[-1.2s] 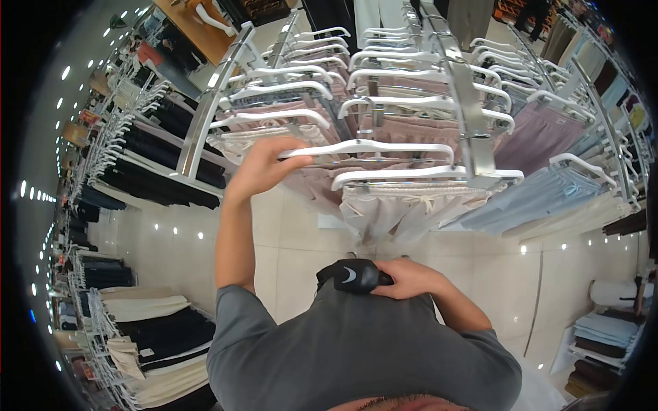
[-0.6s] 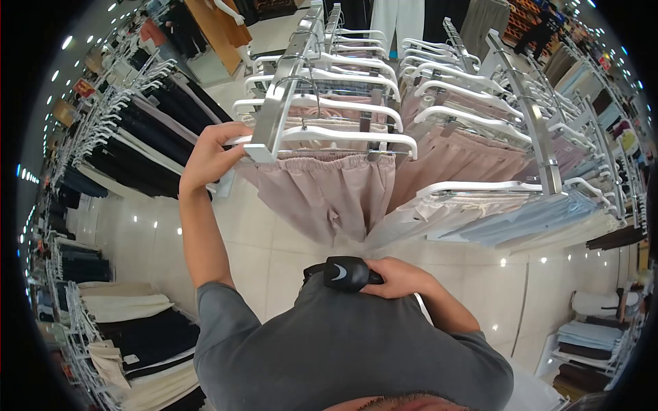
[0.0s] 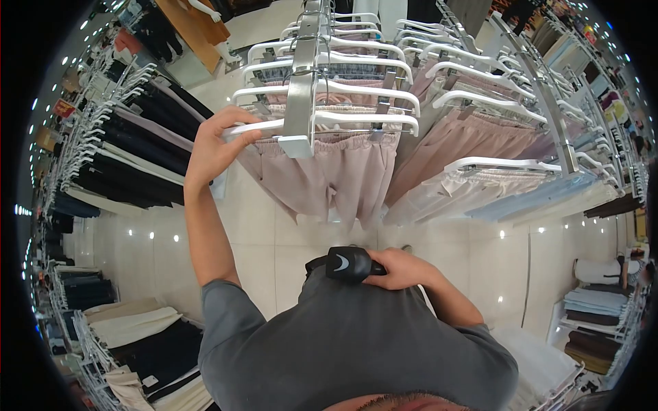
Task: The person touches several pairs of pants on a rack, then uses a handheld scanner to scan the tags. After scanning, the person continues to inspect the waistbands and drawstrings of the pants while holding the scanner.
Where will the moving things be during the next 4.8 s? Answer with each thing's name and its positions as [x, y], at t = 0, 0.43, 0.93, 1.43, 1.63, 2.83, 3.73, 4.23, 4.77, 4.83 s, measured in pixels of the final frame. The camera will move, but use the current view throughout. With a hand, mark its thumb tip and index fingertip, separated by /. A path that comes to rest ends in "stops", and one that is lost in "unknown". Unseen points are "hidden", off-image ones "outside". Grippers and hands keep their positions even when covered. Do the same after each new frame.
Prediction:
black handheld barcode scanner: [351, 264] [346, 265] [366, 249] [424, 248] [435, 263] [528, 283] [528, 290] [527, 279] [523, 272] [523, 271]
left hand: [257, 133]/[255, 124] [240, 172]/[233, 165] [372, 240]/[378, 238] [411, 258]/[417, 256] [424, 268]/[429, 260] [514, 292]/[517, 286] [516, 292]/[521, 278] [506, 285]/[514, 276] [504, 276]/[509, 270] [503, 275]/[507, 270]
right hand: [365, 281]/[360, 263] [363, 282]/[351, 261] [370, 272]/[365, 256] [414, 269]/[416, 253] [433, 284]/[434, 265] [522, 305]/[521, 282] [527, 310]/[529, 285] [526, 300]/[524, 280] [523, 293]/[521, 277] [523, 292]/[521, 276]

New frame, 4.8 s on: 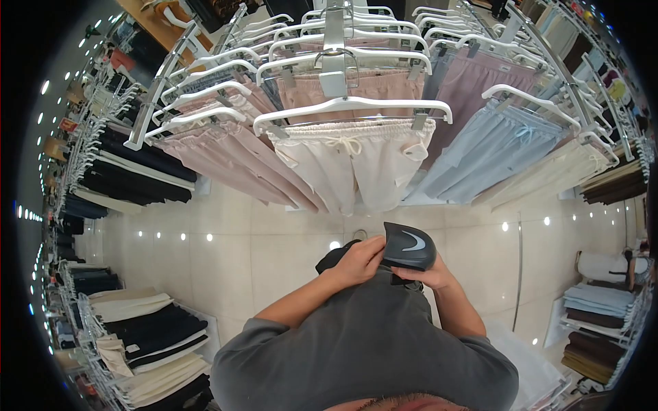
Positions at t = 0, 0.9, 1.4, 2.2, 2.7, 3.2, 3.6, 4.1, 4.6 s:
black handheld barcode scanner: [408, 248] [374, 223] [356, 213] [338, 211] [356, 209] [393, 206] [449, 211] [471, 218] [417, 202]
left hand: [384, 252]/[389, 245] [340, 153]/[346, 118] [319, 145]/[339, 108] [318, 132]/[336, 103] [350, 169]/[383, 181] [379, 173]/[420, 177] [452, 195]/[468, 165] [476, 214]/[482, 170] [405, 214]/[409, 183]
right hand: [398, 274]/[395, 252] [364, 253]/[361, 220] [350, 234]/[349, 214] [339, 229]/[335, 203] [361, 228]/[360, 211] [378, 219]/[385, 198] [423, 224]/[424, 203] [444, 229]/[448, 210] [395, 215]/[398, 193]

